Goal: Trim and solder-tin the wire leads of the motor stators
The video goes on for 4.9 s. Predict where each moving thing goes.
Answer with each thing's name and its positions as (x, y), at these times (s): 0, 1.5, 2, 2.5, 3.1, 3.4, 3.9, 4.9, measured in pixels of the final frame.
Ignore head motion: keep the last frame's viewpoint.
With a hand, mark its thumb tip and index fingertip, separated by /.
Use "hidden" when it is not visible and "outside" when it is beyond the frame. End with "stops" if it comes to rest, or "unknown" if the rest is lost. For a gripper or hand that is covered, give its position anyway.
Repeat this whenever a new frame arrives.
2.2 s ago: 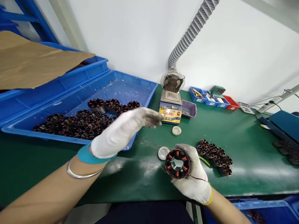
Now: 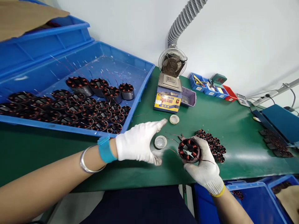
large motor stator with wire leads: (189, 151) (184, 157) (192, 150) (180, 140) (176, 136) (194, 90) (180, 74) (179, 70)
left hand: (162, 160)/(168, 124) (162, 146)/(164, 126) (161, 147)/(164, 126) (162, 149)/(162, 125) (163, 148)/(162, 126) (165, 152)/(163, 127) (164, 143)/(163, 124) (163, 142)/(164, 127)
right hand: (188, 161)/(192, 139) (183, 164)/(179, 139) (188, 154)/(189, 135) (179, 140)/(174, 138) (177, 138)/(169, 137) (191, 89)/(188, 88) (175, 70)/(176, 70) (174, 71)/(183, 62)

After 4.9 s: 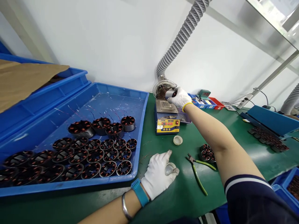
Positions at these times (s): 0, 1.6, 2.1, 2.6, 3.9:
large motor stator with wire leads: (171, 95) (96, 94) (104, 106) (112, 117) (112, 117)
blue tray of stators: (84, 138) (84, 138) (84, 138) (84, 138) (104, 124)
left hand: (175, 169)/(171, 152) (89, 91)/(83, 95) unknown

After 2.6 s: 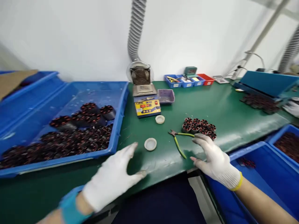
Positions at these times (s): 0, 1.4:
blue tray of stators: (70, 128) (71, 111)
left hand: (139, 167)/(132, 142) (10, 143)/(10, 165)
right hand: (194, 153)/(193, 137) (120, 121)/(130, 118)

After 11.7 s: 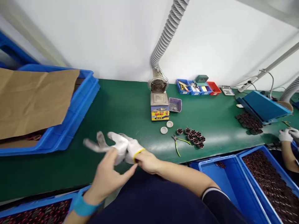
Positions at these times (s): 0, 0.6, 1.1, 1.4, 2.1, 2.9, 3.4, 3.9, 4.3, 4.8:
small round white lid: (170, 124) (170, 124) (169, 123) (169, 125) (163, 130) stops

